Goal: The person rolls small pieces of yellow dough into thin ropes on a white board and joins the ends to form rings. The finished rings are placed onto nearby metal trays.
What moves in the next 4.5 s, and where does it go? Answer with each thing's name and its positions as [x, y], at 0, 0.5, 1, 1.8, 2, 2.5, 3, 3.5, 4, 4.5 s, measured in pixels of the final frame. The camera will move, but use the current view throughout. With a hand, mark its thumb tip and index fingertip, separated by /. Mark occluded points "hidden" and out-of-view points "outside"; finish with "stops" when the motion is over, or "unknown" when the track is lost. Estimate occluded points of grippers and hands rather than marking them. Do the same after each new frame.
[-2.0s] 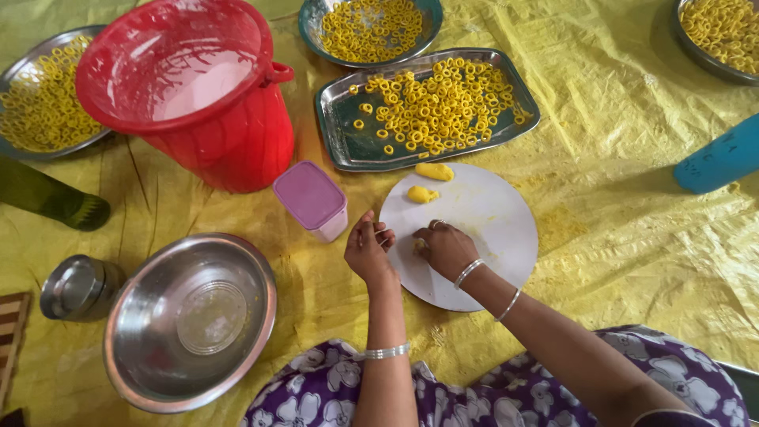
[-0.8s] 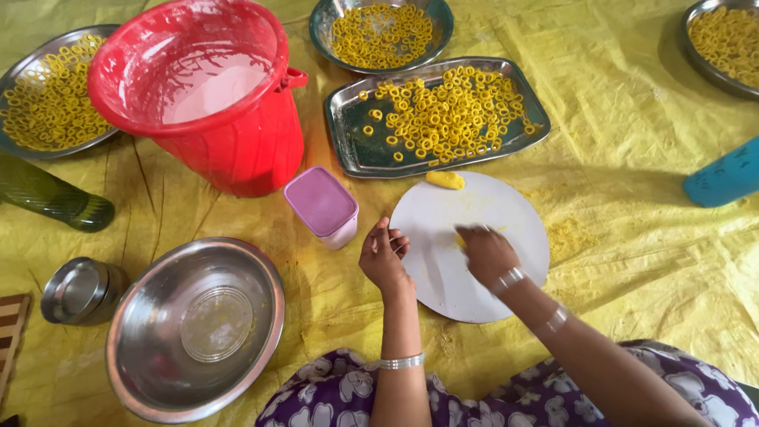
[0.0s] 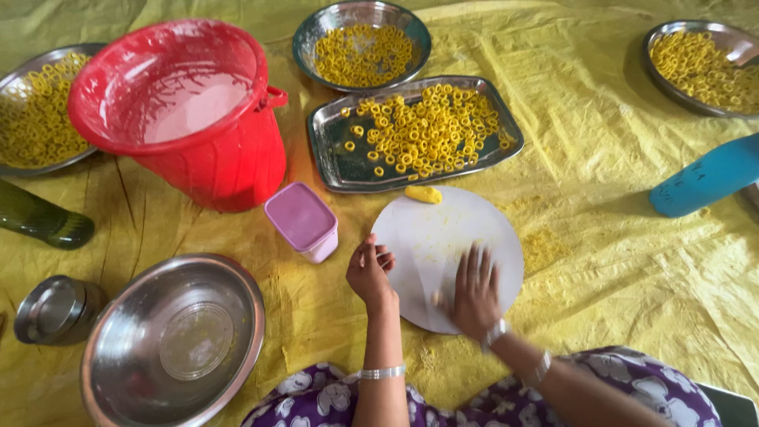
yellow dough piece: [460, 246] [471, 242] [469, 257] [464, 281] [457, 235] [449, 284] [441, 275] [440, 251] [427, 286] [442, 251]
left hand: [368, 241]/[374, 237] [407, 260]/[413, 266] stops
right hand: [430, 294]/[467, 247] [451, 194]/[495, 162] [425, 295]/[451, 246] [425, 289]/[448, 238] [446, 204]/[487, 170] [451, 269]/[486, 231] [438, 243]/[475, 204] [435, 209]/[481, 172] [416, 264]/[451, 219] [443, 199]/[478, 170]

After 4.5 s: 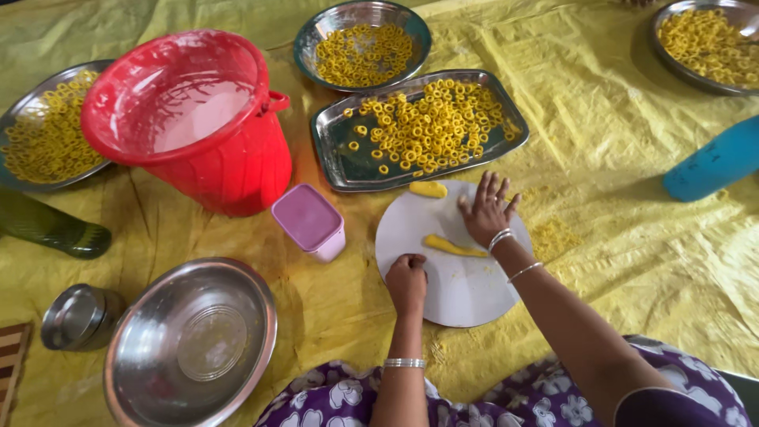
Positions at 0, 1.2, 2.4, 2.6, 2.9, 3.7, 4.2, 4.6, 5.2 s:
yellow dough piece: [451, 247] [430, 245] [448, 221] [430, 249] [430, 269] [412, 253] stops
left hand: [419, 259]/[423, 262] [412, 256]/[408, 235] [416, 251]/[395, 229] [416, 250]/[394, 228] [422, 260]/[416, 253] [393, 258]/[393, 255] [399, 260]/[395, 250] [397, 253]/[389, 234] [395, 244]/[391, 229]
right hand: [450, 194]/[484, 163] [437, 242]/[466, 198] [445, 224]/[476, 182] [425, 274]/[451, 224] [434, 255]/[458, 208] [448, 228]/[474, 183] [451, 206]/[492, 168] [429, 263]/[453, 213] [441, 214]/[478, 174]

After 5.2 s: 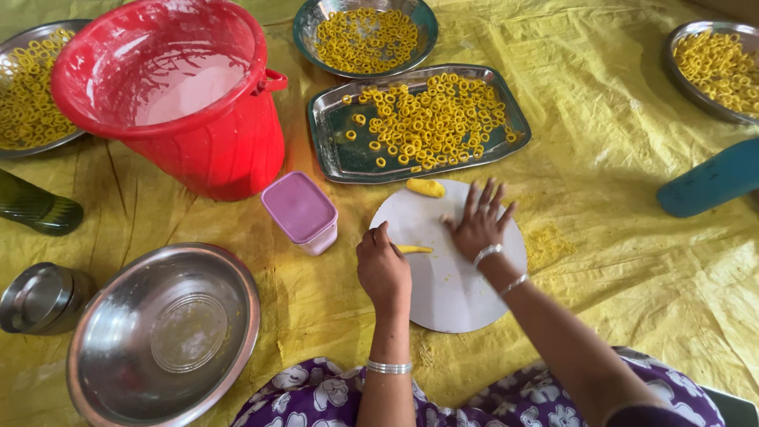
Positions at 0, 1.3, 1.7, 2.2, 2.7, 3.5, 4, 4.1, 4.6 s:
thin yellow dough rope: hidden [451, 246] [462, 259] [476, 276] [466, 283] [471, 272] [471, 268] [469, 277] [464, 235]
right hand: [435, 213]/[475, 174] [439, 212]/[479, 175] [429, 259]/[453, 214] [419, 287]/[448, 241] [415, 327]/[438, 272] [428, 314]/[448, 264] [413, 294]/[434, 250] [425, 318]/[438, 272] [428, 236]/[446, 198]

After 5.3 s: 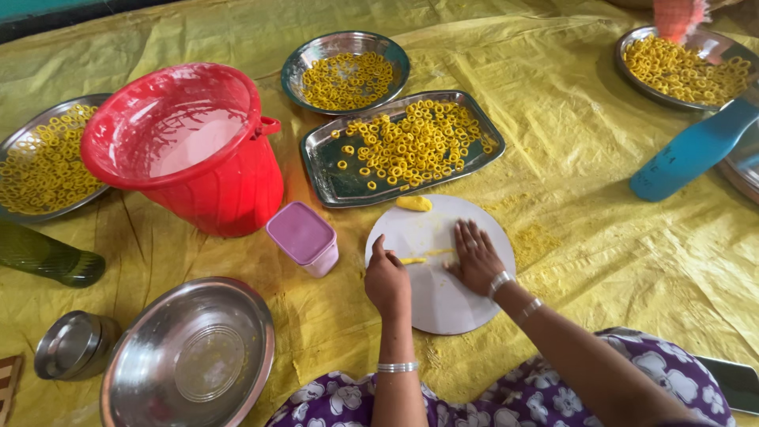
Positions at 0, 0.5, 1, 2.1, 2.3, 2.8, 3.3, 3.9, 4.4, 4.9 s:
thin yellow dough rope: [452, 250] [460, 272] [465, 276] [465, 272] [461, 288] [468, 281] [461, 269] [459, 273] [454, 281] [450, 270]
right hand: [438, 261]/[454, 216] [453, 318]/[462, 266] [426, 328]/[441, 277] [413, 308]/[430, 261] [422, 343]/[435, 292] [429, 337]/[439, 281] [433, 302]/[445, 255] [460, 317]/[475, 268] [451, 334]/[471, 281] [442, 314]/[463, 263]

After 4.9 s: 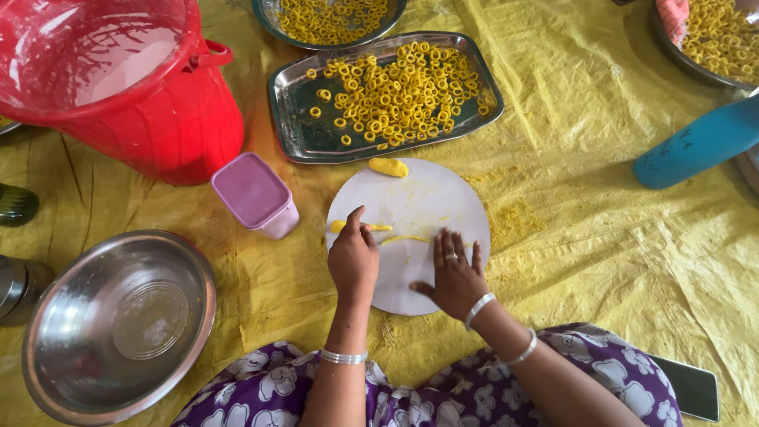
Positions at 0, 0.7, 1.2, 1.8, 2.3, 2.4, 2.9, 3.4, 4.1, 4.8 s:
thin yellow dough rope: [426, 240] [425, 252] [419, 254] [420, 251] [426, 241] [429, 233] [421, 235] [424, 231] [431, 246] [439, 256]
left hand: [365, 227]/[361, 208] [447, 273]/[451, 274] [423, 264]/[430, 259] [417, 254]/[424, 256] [420, 244]/[418, 233] [420, 241]/[418, 227] [412, 235]/[408, 221] [422, 241]/[421, 228] [422, 249]/[425, 244] [427, 259]/[420, 242]
right hand: [412, 283]/[441, 233] [463, 252]/[460, 252] [451, 257]/[451, 247] [449, 254]/[449, 252] [456, 257]/[458, 243] [456, 264]/[459, 252] [436, 258]/[433, 243] [441, 249]/[435, 234] [435, 252]/[430, 233] [448, 249]/[439, 239]

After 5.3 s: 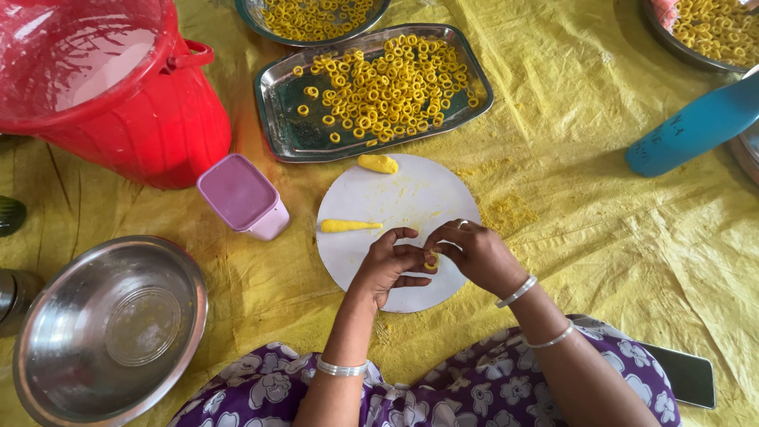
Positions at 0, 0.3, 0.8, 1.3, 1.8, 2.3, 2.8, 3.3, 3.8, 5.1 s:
thin yellow dough rope: [432, 254] [438, 253] [429, 234] [425, 225] [426, 228] [426, 228] [426, 228] [426, 228] [424, 233] [407, 235]
small yellow dough ring: [431, 266] [432, 256] [425, 253] [424, 249] [429, 249] [433, 249] hidden hidden hidden hidden
left hand: [426, 255]/[416, 236] [423, 243]/[421, 235] [419, 241]/[415, 231] [416, 240]/[410, 227] [418, 246]/[410, 227] [409, 237]/[405, 226] [399, 227]/[399, 217] [401, 226]/[402, 217] [418, 248]/[429, 261] [406, 235]/[409, 227]
right hand: [435, 247]/[431, 244] [462, 242]/[432, 235] [436, 240]/[428, 229] [432, 248]/[426, 239] [428, 254]/[423, 224] [439, 246]/[434, 239] [454, 159]/[449, 152] [461, 245]/[457, 237] [428, 248]/[423, 243] [426, 245]/[423, 236]

